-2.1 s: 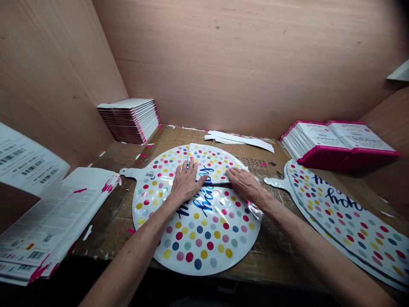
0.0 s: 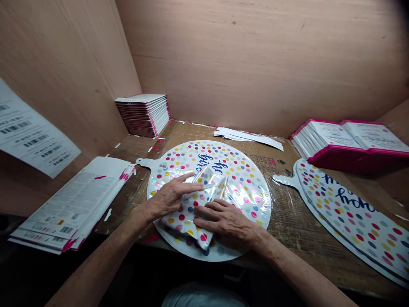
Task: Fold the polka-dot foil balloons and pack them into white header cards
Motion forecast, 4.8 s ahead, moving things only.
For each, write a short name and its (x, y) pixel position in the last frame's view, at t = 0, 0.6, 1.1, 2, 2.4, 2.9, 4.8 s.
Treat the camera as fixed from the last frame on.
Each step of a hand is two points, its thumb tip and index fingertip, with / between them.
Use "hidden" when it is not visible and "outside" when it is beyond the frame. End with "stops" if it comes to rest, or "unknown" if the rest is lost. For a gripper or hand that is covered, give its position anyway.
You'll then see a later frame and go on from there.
polka-dot foil balloon: (198, 205) (209, 190) (194, 207) (206, 215) (247, 228) (230, 230) (216, 206)
white header card: (77, 203) (77, 203) (77, 203) (84, 197) (166, 187) (194, 188) (203, 174)
left hand: (181, 198)/(199, 191) (198, 185)/(196, 184) (186, 183)/(184, 186) (91, 195)/(86, 205) (143, 201)/(151, 197) (203, 212)/(202, 203) (192, 192)/(215, 184)
right hand: (208, 231)/(194, 224) (218, 178)/(221, 176) (192, 196)/(194, 185) (204, 194)/(207, 200) (239, 209)/(236, 212) (224, 205)/(229, 212) (212, 220)/(204, 203)

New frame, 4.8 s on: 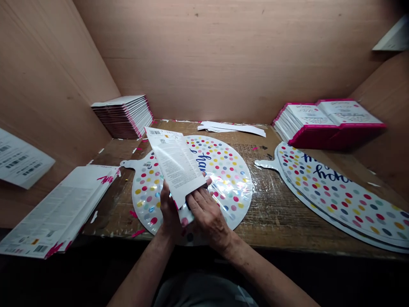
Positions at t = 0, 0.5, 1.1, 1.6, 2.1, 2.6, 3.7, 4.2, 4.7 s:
white header card: (178, 166) (194, 181) (219, 210) (219, 208) (221, 212) (227, 211) (218, 193) (186, 173) (115, 104)
left hand: (166, 183)/(195, 175) (179, 186)/(190, 195) (220, 207)/(220, 193) (221, 206)/(221, 193) (222, 210)/(224, 197) (229, 210)/(229, 196) (212, 206)/(207, 204) (169, 187)/(171, 192) (91, 106)/(92, 114)
right hand: (190, 208)/(183, 194) (191, 221)/(187, 206) (225, 228)/(223, 227) (220, 233)/(226, 231) (219, 230)/(221, 231) (260, 276)/(267, 267) (233, 224)/(228, 216) (179, 197)/(183, 200) (152, 230)/(153, 232)

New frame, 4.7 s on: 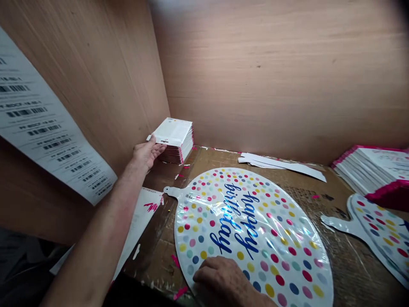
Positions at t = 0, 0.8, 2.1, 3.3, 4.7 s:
polka-dot foil balloon: (246, 230) (249, 236) (223, 233) (284, 246) (250, 192)
left hand: (161, 136)/(159, 143) (186, 231)/(182, 241) (180, 199)/(177, 196) (283, 273)/(263, 284) unknown

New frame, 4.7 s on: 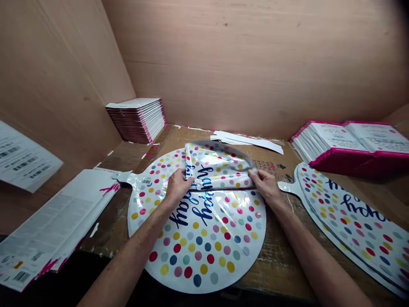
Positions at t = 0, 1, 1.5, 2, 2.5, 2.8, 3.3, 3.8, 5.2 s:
polka-dot foil balloon: (216, 169) (230, 181) (198, 221) (194, 186) (191, 190) (191, 220) (192, 195) (189, 209) (237, 245)
white header card: (54, 223) (54, 223) (54, 223) (54, 223) (54, 223) (54, 223) (54, 223) (54, 223) (170, 202)
right hand: (248, 171)/(248, 177) (230, 210)/(227, 204) (217, 229)/(205, 214) (204, 184)/(208, 190) (184, 209)/(179, 204) (207, 246)/(195, 238) (202, 181)/(208, 187) (187, 194)/(191, 191) (229, 220)/(235, 227)

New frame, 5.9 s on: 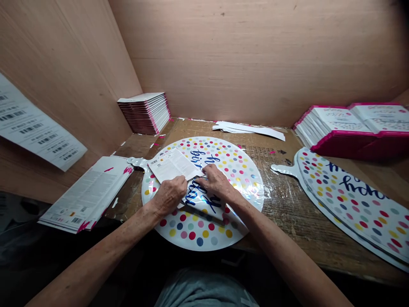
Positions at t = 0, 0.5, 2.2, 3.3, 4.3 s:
polka-dot foil balloon: (204, 198) (200, 190) hidden hidden hidden
white header card: (175, 171) (180, 158) (223, 181) (230, 201) (234, 206)
left hand: (179, 185)/(182, 190) (188, 179)/(180, 174) (216, 183)/(216, 186) (229, 206)/(232, 195) (233, 254)/(235, 232)
right hand: (197, 180)/(201, 173) (204, 175)/(208, 168) (214, 205)/(209, 204) (236, 220)/(233, 219) (242, 252)/(239, 235)

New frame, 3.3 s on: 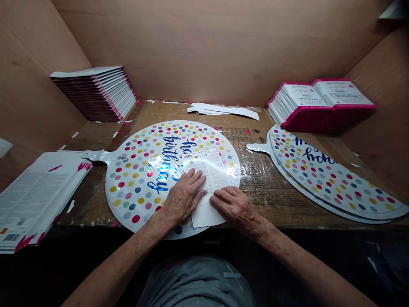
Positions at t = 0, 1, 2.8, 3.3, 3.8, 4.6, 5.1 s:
white header card: (206, 186) (210, 190) (122, 122) (75, 67) (99, 87) stops
left hand: (205, 190)/(209, 180) (210, 237)/(212, 215) (73, 110)/(81, 126) (54, 68)/(56, 75) (117, 85)/(106, 75) (109, 170)/(102, 178) (124, 179)/(125, 184)
right hand: (213, 203)/(210, 203) (220, 232)/(216, 217) (114, 228)/(122, 225) unknown

